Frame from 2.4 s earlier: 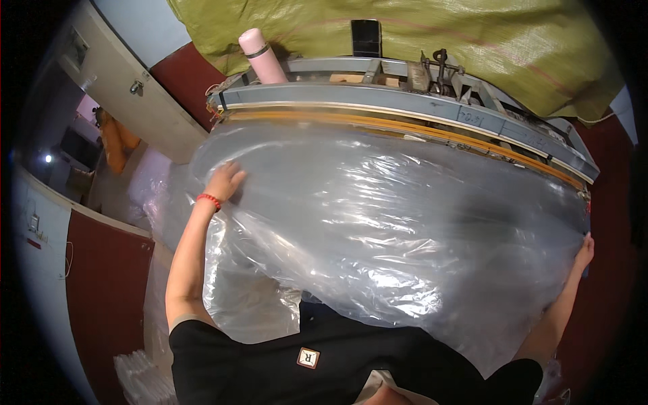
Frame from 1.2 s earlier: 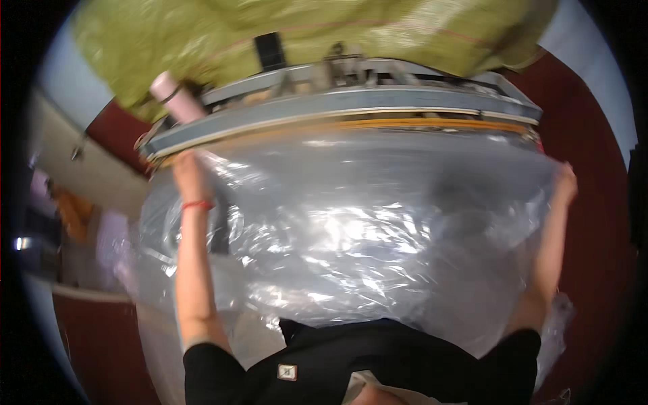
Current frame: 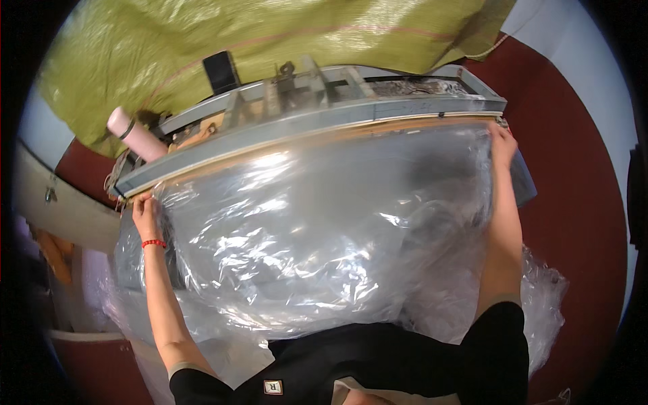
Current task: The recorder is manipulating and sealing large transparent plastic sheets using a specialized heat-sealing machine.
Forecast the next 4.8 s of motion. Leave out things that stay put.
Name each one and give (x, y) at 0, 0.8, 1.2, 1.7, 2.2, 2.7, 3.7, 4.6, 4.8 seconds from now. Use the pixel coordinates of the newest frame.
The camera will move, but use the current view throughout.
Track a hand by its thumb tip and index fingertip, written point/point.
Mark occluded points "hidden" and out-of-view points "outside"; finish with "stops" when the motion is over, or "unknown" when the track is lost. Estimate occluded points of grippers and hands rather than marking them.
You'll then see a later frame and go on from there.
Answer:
large transparent plastic sheet: (329, 228) (291, 282) (332, 274) (354, 278) (283, 284) (303, 251) (407, 248) (314, 272) (306, 263)
left hand: (148, 198)/(149, 197) (169, 293)/(170, 289) (275, 314)/(272, 311) (285, 340)/(286, 332) (72, 246)/(69, 247) (147, 229)/(133, 216) (431, 343)/(449, 338) (193, 273)/(188, 244) (178, 262)/(165, 242)
right hand: (495, 123)/(492, 126) (225, 225)/(232, 220) (462, 147)/(463, 150) (529, 166)/(528, 164) (548, 177)/(549, 182) (529, 171)/(532, 174) (521, 168)/(523, 170) (526, 166)/(530, 169) (525, 164)/(529, 167)

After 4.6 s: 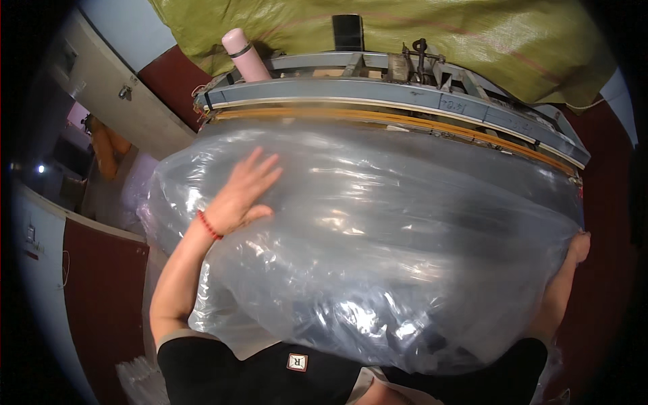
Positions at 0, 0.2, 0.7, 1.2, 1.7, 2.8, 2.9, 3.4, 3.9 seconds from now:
large transparent plastic sheet: (375, 243) (370, 233) (385, 233) (413, 231) (415, 206) (340, 232) (333, 237) (366, 249) (320, 239)
left hand: (262, 199)/(270, 169) (243, 187)/(238, 164) (288, 141)/(286, 133) (243, 115)/(247, 121) (236, 112)/(235, 117) (218, 171)/(216, 167) (213, 179)/(210, 173) (265, 275)/(270, 274) (126, 150)/(120, 145)
right hand: (583, 230)/(585, 234) (583, 227)/(585, 233) (592, 241)/(591, 243) (594, 204)/(592, 205) (568, 170)/(568, 175) (448, 103)/(446, 81) (332, 136)/(322, 106) (506, 162)/(508, 160) (596, 268)/(595, 273)

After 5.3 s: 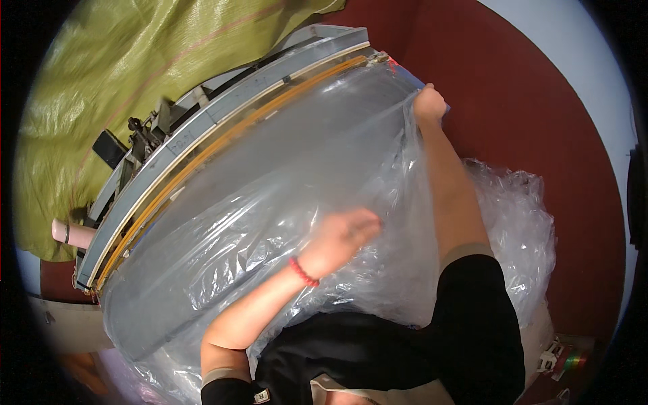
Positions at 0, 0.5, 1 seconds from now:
large transparent plastic sheet: (299, 218) (304, 216) (294, 239)
left hand: (376, 245)/(379, 234) (373, 233)/(376, 228) (262, 308)/(264, 269)

